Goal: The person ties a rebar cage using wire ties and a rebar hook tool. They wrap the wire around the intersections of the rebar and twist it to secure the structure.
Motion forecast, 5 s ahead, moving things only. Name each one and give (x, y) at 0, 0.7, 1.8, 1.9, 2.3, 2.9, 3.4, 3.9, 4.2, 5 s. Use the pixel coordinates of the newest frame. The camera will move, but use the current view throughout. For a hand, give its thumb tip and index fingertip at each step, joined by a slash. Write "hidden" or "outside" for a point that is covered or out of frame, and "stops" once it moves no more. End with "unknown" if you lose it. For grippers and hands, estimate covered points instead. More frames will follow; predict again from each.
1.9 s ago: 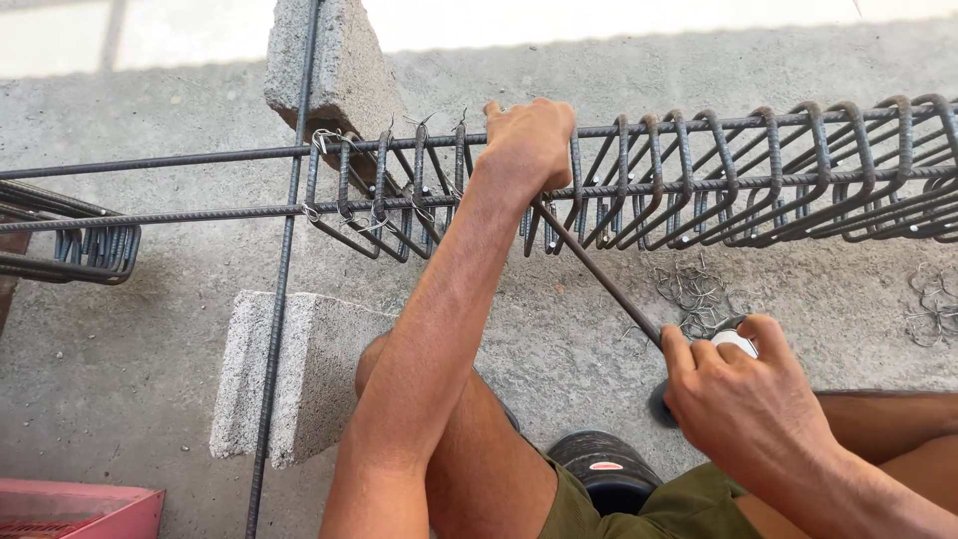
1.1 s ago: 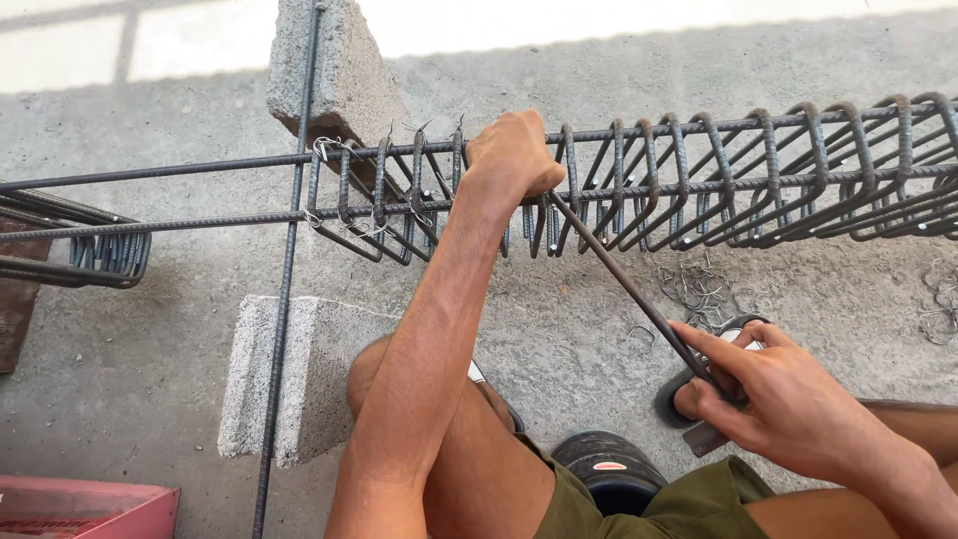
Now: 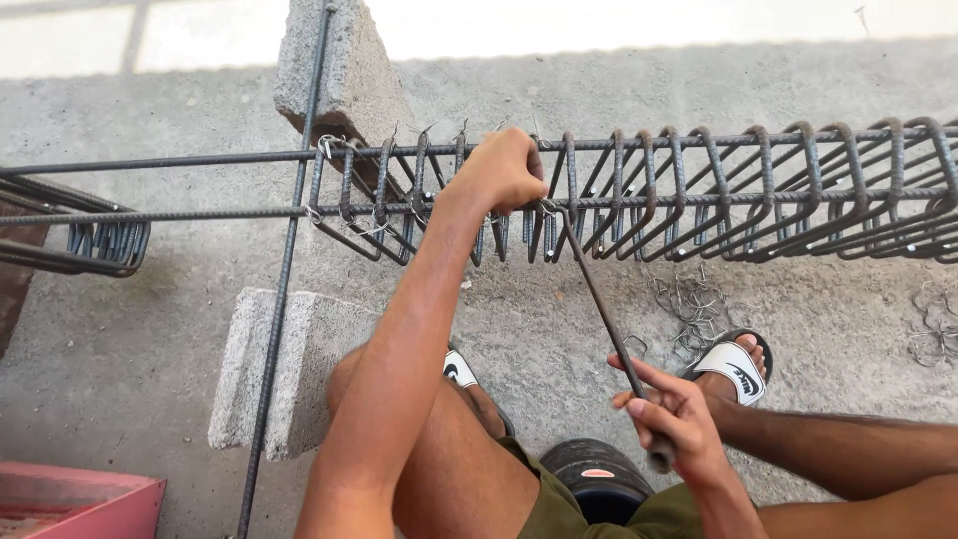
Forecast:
metal rebar hook tool: (611, 329) (618, 302) (568, 217) (571, 215) (558, 223) (562, 226) (555, 222) (530, 221) (534, 221) (649, 189)
short dark metal piece: hidden hidden hidden hidden hidden hidden (508, 121) (485, 115) (487, 116) (552, 176)
left hand: (527, 196)/(533, 196) (536, 212)/(530, 201) (534, 218)/(518, 205) (536, 217)/(523, 202) (538, 210)/(524, 205) (532, 203)/(523, 198) (504, 135)/(500, 143) (482, 129)/(475, 137) (485, 127)/(476, 137) (552, 200)/(545, 200)
right hand: (637, 410)/(619, 360) (621, 386)/(624, 334) (544, 291)/(545, 258) (545, 289)/(547, 256) (539, 293)/(538, 260) (534, 295)/(535, 266) (531, 302)/(535, 265) (521, 296)/(519, 263) (521, 294)/(520, 261) (608, 280)/(608, 239)

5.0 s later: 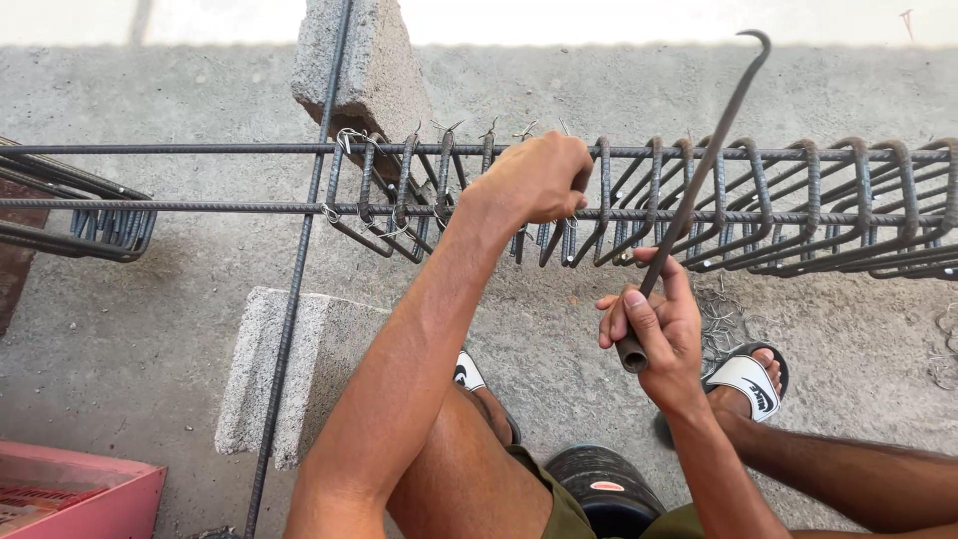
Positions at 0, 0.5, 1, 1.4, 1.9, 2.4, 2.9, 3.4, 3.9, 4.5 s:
metal rebar hook tool: (689, 202) (874, 323) (909, 212) outside outside (878, 277) (894, 278) (915, 250) (805, 186) (850, 143)
thin wire tie: hidden hidden hidden hidden hidden hidden (701, 326) (719, 340) (704, 215) (735, 195)
short dark metal piece: (581, 180) (558, 131) (604, 178) (643, 354) hidden hidden hidden hidden hidden hidden
left hand: (580, 204)/(572, 204) (557, 142)/(546, 153) (640, 168)/(650, 179) (652, 355)/(644, 364) (637, 347)/(641, 342) (648, 358)/(646, 345) (661, 338)/(656, 338) (676, 355)/(682, 353) (693, 215)/(696, 221) (710, 180)/(709, 173)
right hand: (637, 295)/(640, 251) (863, 408)/(832, 344) (885, 308)/(883, 262) (950, 349)/(947, 292) (957, 413)/(953, 347) (899, 416)/(903, 351) (899, 393)/(895, 330) (885, 345)/(891, 299) (784, 249)/(794, 199) (780, 208)/(780, 204)

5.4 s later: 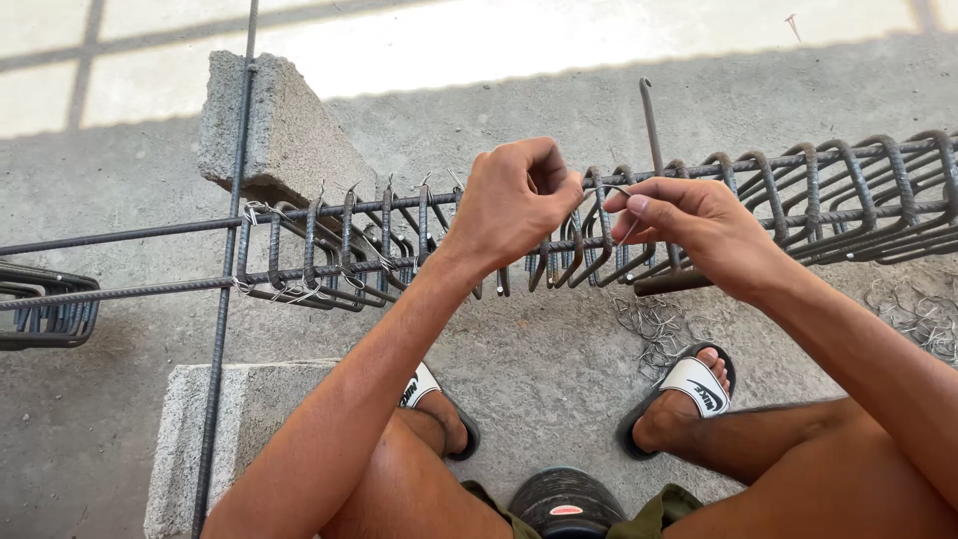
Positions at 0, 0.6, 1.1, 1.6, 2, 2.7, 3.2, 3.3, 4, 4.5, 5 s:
thin wire tie: (617, 189) (648, 186) (640, 214) (622, 291) (613, 275) (605, 298) (615, 236) (618, 232) (631, 196) (619, 227) (596, 234)
left hand: (575, 186)/(559, 198) (603, 176)/(605, 225) (595, 193)/(559, 242) (596, 272)/(540, 291) (601, 251)/(553, 304) (596, 291)/(532, 324) (603, 222)/(558, 276) (604, 219)/(566, 280) (618, 187)/(587, 253) (606, 216)/(553, 265) (577, 229)/(536, 282)
right hand: (635, 199)/(609, 207) (676, 186)/(623, 247) (667, 231)/(672, 286) (637, 306)/(683, 338) (630, 287)/(646, 314) (667, 314)/(626, 295) (630, 229)/(660, 233) (631, 220)/(669, 237) (651, 200)/(675, 211) (696, 218)/(640, 209) (655, 230)/(615, 221)

